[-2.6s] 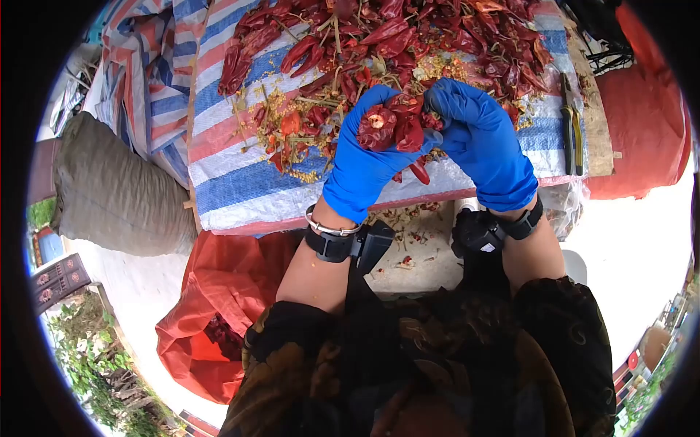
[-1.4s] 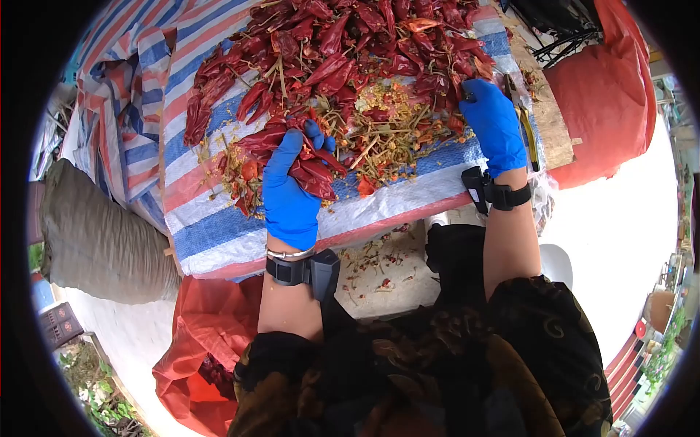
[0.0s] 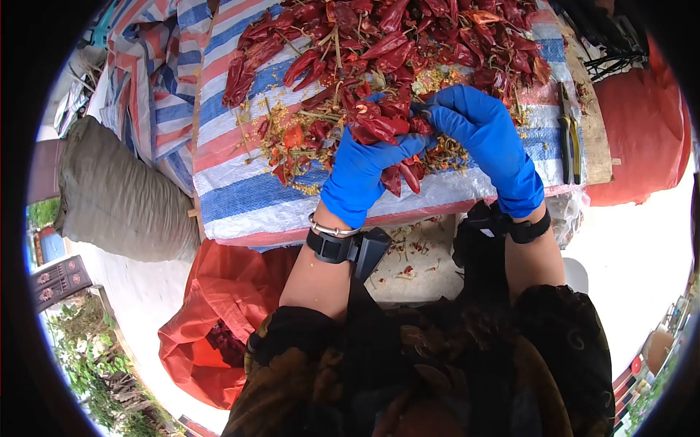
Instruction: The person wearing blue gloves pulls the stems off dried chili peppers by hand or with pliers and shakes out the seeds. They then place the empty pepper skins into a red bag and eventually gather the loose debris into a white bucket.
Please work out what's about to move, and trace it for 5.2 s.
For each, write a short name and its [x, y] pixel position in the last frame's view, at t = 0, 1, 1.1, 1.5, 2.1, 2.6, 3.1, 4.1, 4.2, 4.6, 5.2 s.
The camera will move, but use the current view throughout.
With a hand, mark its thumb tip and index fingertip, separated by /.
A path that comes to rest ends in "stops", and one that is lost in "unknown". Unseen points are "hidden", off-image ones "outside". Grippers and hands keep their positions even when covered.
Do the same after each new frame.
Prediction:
bunch of dried red chili peppers: [385, 129] [389, 138] [391, 137] [356, 132] [356, 127] [354, 126] [360, 127] [400, 153] [401, 153] [387, 150] [384, 146]
left hand: [418, 139]/[407, 108] [416, 138]/[417, 122] [416, 136]/[419, 116] [369, 120]/[372, 103] [369, 115]/[371, 86] [368, 115]/[373, 89] [376, 118]/[383, 92] [413, 175]/[422, 132] [410, 180]/[419, 131] [391, 176]/[401, 122] [382, 167]/[397, 123]
right hand: [438, 111]/[432, 103] [440, 99]/[433, 107] [450, 101]/[440, 114] [431, 128]/[430, 93] [509, 93]/[516, 76] [511, 82]/[502, 56] [480, 89]/[477, 52] [438, 117]/[432, 122] [442, 113]/[434, 118] [451, 103]/[438, 86] [430, 136]/[431, 115]

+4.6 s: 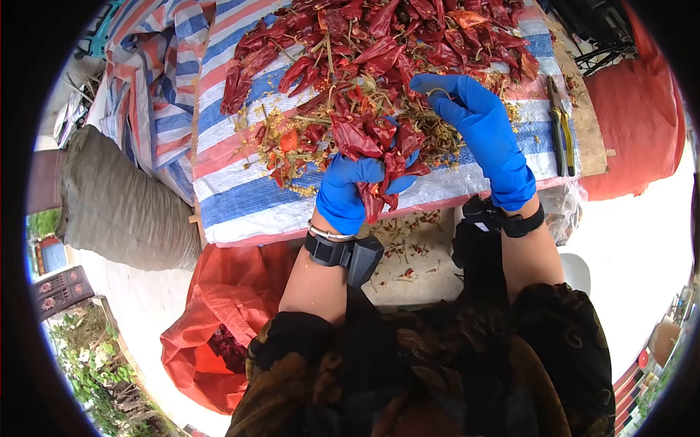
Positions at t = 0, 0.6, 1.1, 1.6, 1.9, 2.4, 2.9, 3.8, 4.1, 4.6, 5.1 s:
bunch of dried red chili peppers: [377, 147] [373, 143] [352, 145] [315, 149] [309, 149] [306, 149] [311, 132] [327, 126] [288, 132] [296, 133] [321, 135]
yellow and black pliers: [559, 123] [559, 123] [559, 123] [558, 121] [555, 107] [478, 102] [406, 155] [398, 141] [408, 149] [399, 153] [404, 156]
left hand: [381, 172]/[391, 121] [372, 164]/[386, 121] [368, 160]/[358, 117] [313, 161]/[336, 115] [307, 160]/[336, 119] [309, 153]/[340, 116] [326, 145]/[318, 107] [358, 140]/[335, 101] [295, 142]/[302, 108] [316, 143]/[304, 112] [356, 148]/[334, 106]
right hand: [438, 100]/[425, 85] [417, 132]/[418, 111] [549, 92]/[564, 77] [566, 127]/[570, 117] [569, 116]/[573, 122] [509, 138]/[463, 106] [439, 199]/[414, 190] [408, 176]/[423, 176] [427, 181]/[436, 190] [419, 191]/[401, 174] [420, 190]/[423, 170]

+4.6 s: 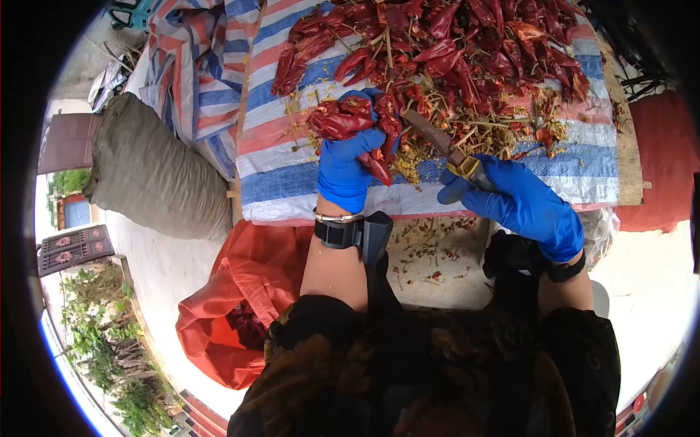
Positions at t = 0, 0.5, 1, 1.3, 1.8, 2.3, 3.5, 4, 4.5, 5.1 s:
bunch of dried red chili peppers: [355, 123] [379, 128] [346, 124] [360, 130] [376, 134] [355, 122] [273, 298] hidden hidden hidden
yellow and black pliers: [457, 158] [459, 161] [475, 149] [451, 159] [473, 155] [620, 133] hidden [614, 155] stops
left hand: [374, 136]/[364, 104] [412, 146]/[395, 102] [354, 138]/[348, 99] [379, 143]/[371, 101] [410, 150]/[393, 109] [353, 116]/[352, 97] [262, 294]/[258, 279] [226, 343]/[221, 337] [211, 348]/[210, 333] [210, 408]/[225, 404]
right hand: [469, 198]/[453, 178] [468, 196]/[473, 177] [477, 183]/[468, 185] [456, 199]/[454, 187] [482, 181]/[493, 177] [605, 143]/[615, 146] [598, 266]/[603, 236] [552, 397]/[556, 391] [513, 432]/[519, 429] [487, 406]/[501, 395]

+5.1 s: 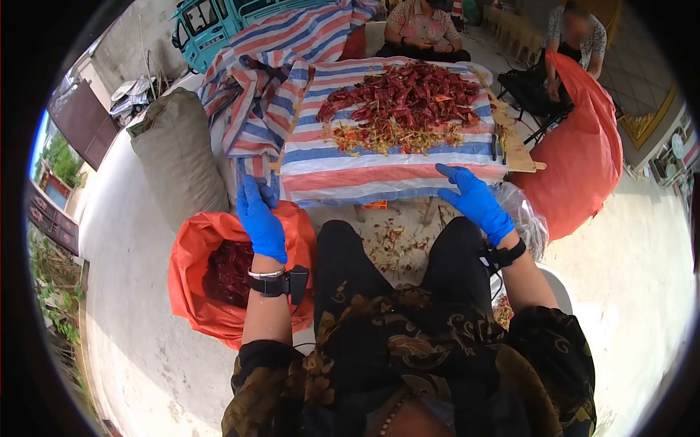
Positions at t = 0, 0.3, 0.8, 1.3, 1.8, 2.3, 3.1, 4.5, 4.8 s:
handful of chili stems and seeds: hidden hidden hidden hidden [408, 134] [429, 127] [523, 157] hidden hidden
clear plastic bag of scraps: [523, 221] [523, 221] [523, 221] [523, 221] [523, 221] [523, 221] [523, 221] [506, 210] [506, 213]
left hand: [247, 181]/[262, 183] [383, 150]/[389, 160] [415, 155]/[414, 159] [411, 150]/[410, 153] [407, 149]/[406, 152] [407, 147]/[406, 151] [406, 143]/[409, 150] [398, 142]/[401, 147] [404, 140]/[407, 145]
right hand: [443, 193]/[442, 171] [434, 172]/[440, 147] [435, 138]/[447, 122] [400, 150]/[415, 118] [408, 142]/[408, 123] [425, 121]/[428, 115] [530, 160]/[523, 158] [476, 220]/[472, 210] [496, 219]/[496, 218]

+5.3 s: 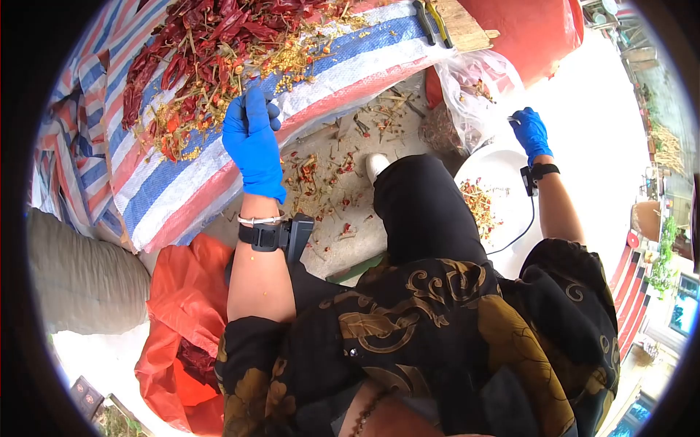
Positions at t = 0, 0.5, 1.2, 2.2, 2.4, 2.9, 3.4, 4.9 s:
left hand: [254, 93]/[266, 97] [243, 98]/[255, 101] [259, 102]/[263, 104] [238, 107]/[242, 105] [228, 107]/[233, 106] [206, 104]/[190, 98] [208, 99]/[211, 100] [205, 81]/[200, 73]
right hand: [513, 122]/[514, 118] [583, 120]/[582, 121] [502, 56]/[500, 22] [216, 79]/[199, 60] [222, 76]/[210, 55] [219, 77]/[227, 72] [232, 89]/[236, 92] [268, 32]/[271, 18]

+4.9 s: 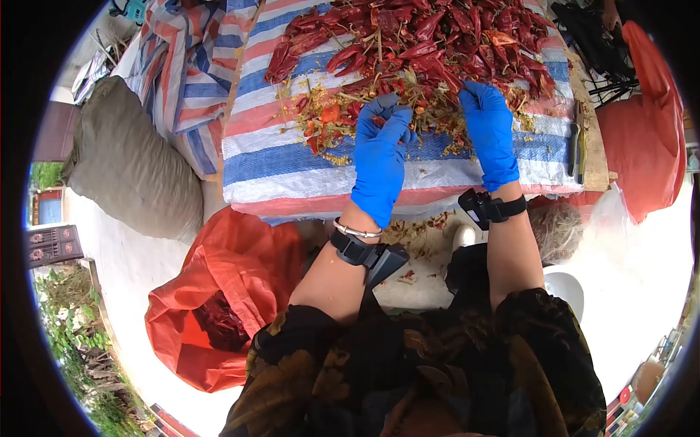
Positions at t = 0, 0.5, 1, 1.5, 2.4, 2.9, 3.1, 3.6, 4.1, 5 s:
small handful of red chili pieces: [394, 123] [400, 112] [426, 104] [424, 106] [444, 132] [432, 123] [425, 120] [421, 130] [419, 128] [448, 142]
left hand: [401, 114]/[396, 99] [409, 103]/[409, 99] [406, 96]/[416, 96] [430, 100]/[403, 78] [432, 121]/[440, 127] [419, 108]/[426, 135] [413, 103]/[427, 130] [393, 91]/[413, 122] [391, 85]/[415, 121] [459, 137]/[451, 124]
right hand: [462, 95]/[470, 82] [435, 116]/[439, 115] [455, 101]/[447, 110] [461, 104]/[452, 113] [462, 119]/[476, 141] [469, 115]/[478, 139] [472, 106]/[474, 124] [492, 88]/[492, 61] [482, 90]/[485, 65] [464, 125]/[465, 128]

